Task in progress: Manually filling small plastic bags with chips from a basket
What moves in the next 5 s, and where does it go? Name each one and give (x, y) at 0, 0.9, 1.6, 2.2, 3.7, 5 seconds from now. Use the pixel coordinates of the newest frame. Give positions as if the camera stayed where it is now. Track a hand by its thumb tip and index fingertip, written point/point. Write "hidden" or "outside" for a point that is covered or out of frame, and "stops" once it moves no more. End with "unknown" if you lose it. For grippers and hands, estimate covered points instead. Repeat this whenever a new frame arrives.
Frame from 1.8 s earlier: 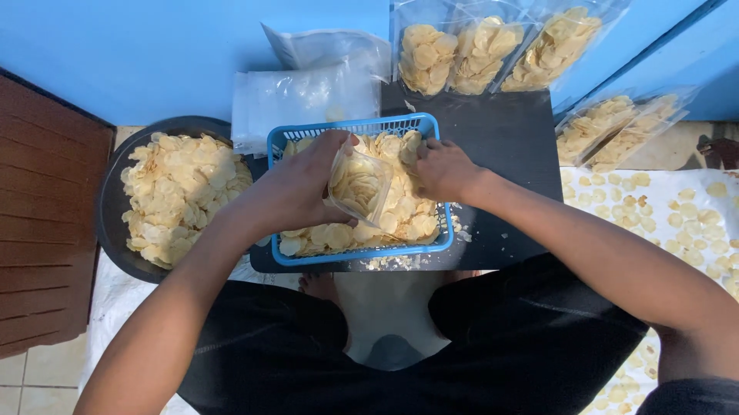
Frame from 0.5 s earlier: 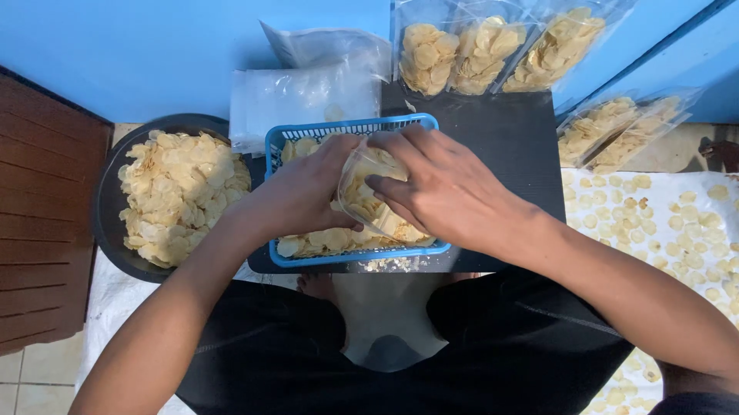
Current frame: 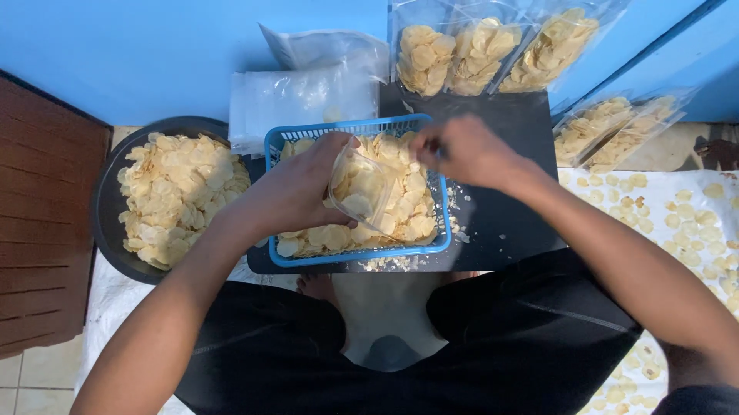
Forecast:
clear plastic zip bag of chips: (361, 189) (361, 188) (364, 191) (368, 185) (362, 186) (370, 151)
left hand: (356, 221)/(354, 139) (355, 221)/(354, 138) (364, 229)/(373, 143) (367, 222)/(365, 136) (364, 224)/(366, 150) (361, 178)/(338, 119)
right hand: (418, 154)/(419, 157) (416, 116)/(410, 113) (391, 183)/(388, 191) (409, 142)/(379, 159) (366, 189)/(379, 172) (404, 140)/(397, 133)

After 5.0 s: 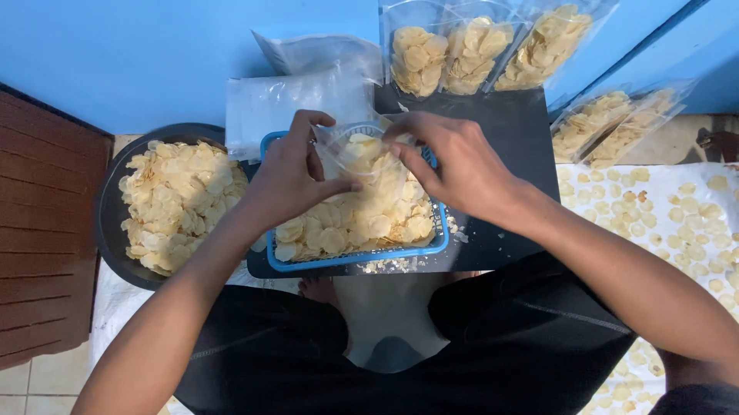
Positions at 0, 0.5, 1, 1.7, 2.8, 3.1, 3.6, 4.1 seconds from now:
clear plastic zip bag of chips: (363, 156) (378, 163) (372, 172) (375, 176) (338, 167) (338, 169) (341, 178) (334, 178)
pale yellow chip: hidden hidden hidden hidden hidden (404, 145) (390, 126) hidden
left hand: (355, 182)/(331, 124) (359, 193)/(352, 148) (361, 201)/(355, 152) (377, 214)/(378, 151) (342, 208)/(344, 143) (343, 208)/(345, 146) (340, 216)/(349, 155) (345, 213)/(357, 155)
right hand: (395, 144)/(388, 137) (402, 193)/(395, 165) (384, 210)/(365, 165) (389, 203)/(363, 158) (418, 149)/(414, 140) (411, 160)/(415, 166) (405, 126)/(403, 118) (352, 186)/(353, 184)

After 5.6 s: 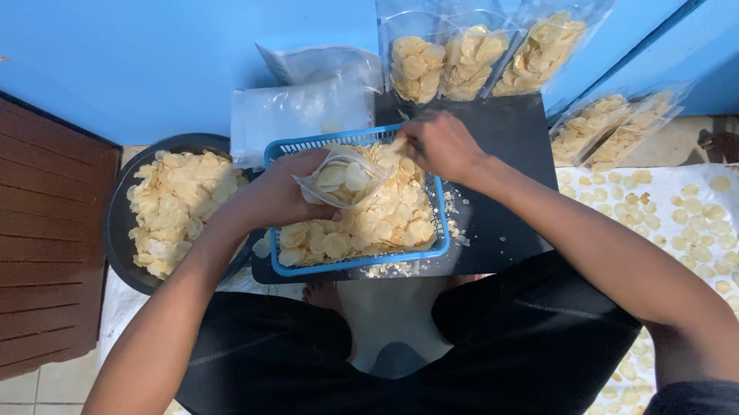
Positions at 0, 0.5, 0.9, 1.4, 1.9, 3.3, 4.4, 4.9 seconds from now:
clear plastic zip bag of chips: (342, 180) (340, 184) (334, 193) (348, 182) (351, 188) (354, 204) (349, 187) (347, 189)
left hand: (348, 218)/(352, 157) (344, 217)/(352, 170) (344, 225)/(361, 162) (352, 216)/(353, 156) (348, 219)/(353, 162) (350, 238)/(366, 182) (344, 221)/(349, 164) (341, 220)/(346, 163)
right hand: (409, 149)/(403, 142) (358, 169)/(359, 169) (344, 180)/(355, 194) (398, 130)/(398, 131) (409, 167)/(415, 167) (367, 202)/(375, 208) (415, 156)/(406, 154) (414, 191)/(423, 192)

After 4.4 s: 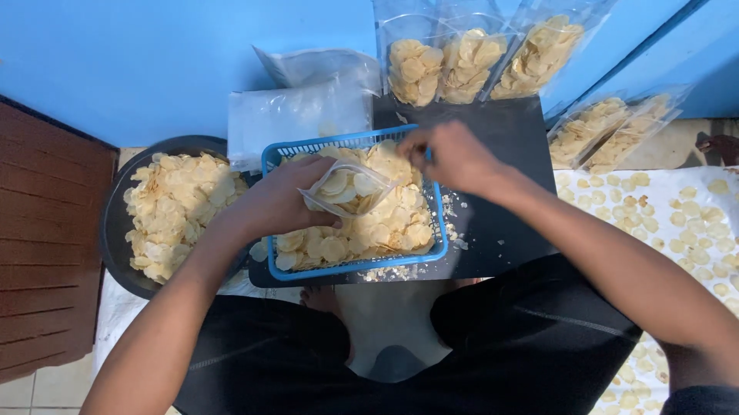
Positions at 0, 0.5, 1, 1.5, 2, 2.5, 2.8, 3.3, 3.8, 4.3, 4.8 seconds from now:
clear plastic zip bag of chips: (346, 189) (345, 191) (349, 189) (347, 189) (352, 191) (354, 201) (349, 205) (351, 197) stops
pale yellow chip: hidden hidden hidden hidden (392, 125) (350, 189) hidden hidden hidden hidden hidden
left hand: (342, 223)/(346, 166) (338, 223)/(344, 165) (340, 225)/(346, 168) (341, 220)/(347, 164) (341, 224)/(347, 167) (342, 232)/(356, 177) (342, 237)/(357, 184) (346, 228)/(349, 169) stops
right hand: (414, 158)/(404, 157) (413, 194)/(422, 194) (405, 197)/(403, 193) (399, 214)/(398, 211) (410, 132)/(404, 123) (372, 188)/(358, 185) (354, 189)/(360, 184) (373, 168)/(366, 179) (415, 237)/(413, 236) (407, 177)/(402, 175) (409, 206)/(395, 181)

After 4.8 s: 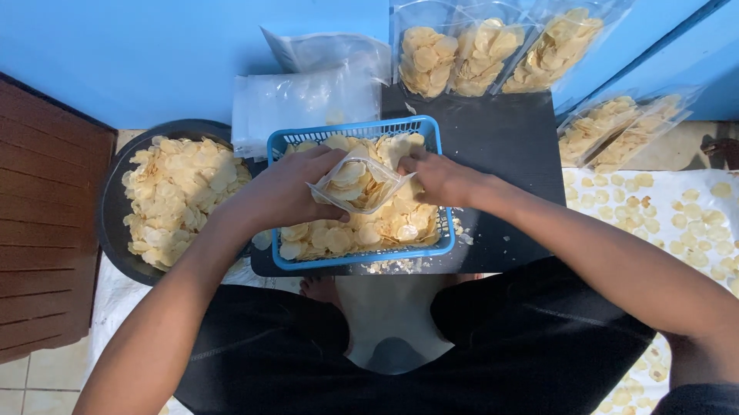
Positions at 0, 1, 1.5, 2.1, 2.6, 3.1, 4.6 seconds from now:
pale yellow chip: hidden (406, 144) (381, 186) hidden hidden hidden hidden
right hand: (415, 199)/(401, 174) (412, 167)/(408, 142) (391, 212)/(382, 169) (381, 207)/(371, 189) (361, 234)/(369, 213) (366, 213)/(370, 219) (411, 206)/(417, 203)

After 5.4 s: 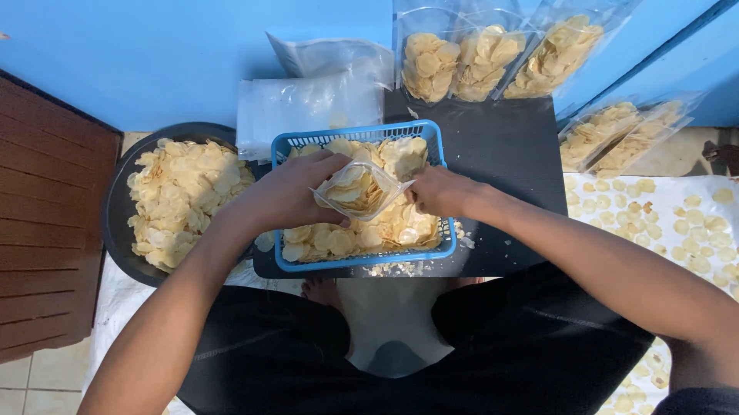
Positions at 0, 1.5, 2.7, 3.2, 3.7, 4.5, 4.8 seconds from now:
clear plastic zip bag of chips: (359, 190) (364, 205) (365, 203) (363, 204) (367, 202) (367, 197) (365, 195)
left hand: (348, 222)/(353, 166) (354, 234)/(367, 179) (350, 234)/(367, 178) (355, 236)/(366, 181) (349, 235)/(365, 180) (352, 226)/(357, 172) (351, 226)/(356, 170)
right hand: (419, 204)/(417, 201) (381, 183)/(386, 182) (385, 189)/(384, 183) (393, 200)/(379, 187) (400, 210)/(366, 197) (440, 136)/(401, 143) (402, 205)/(416, 208)

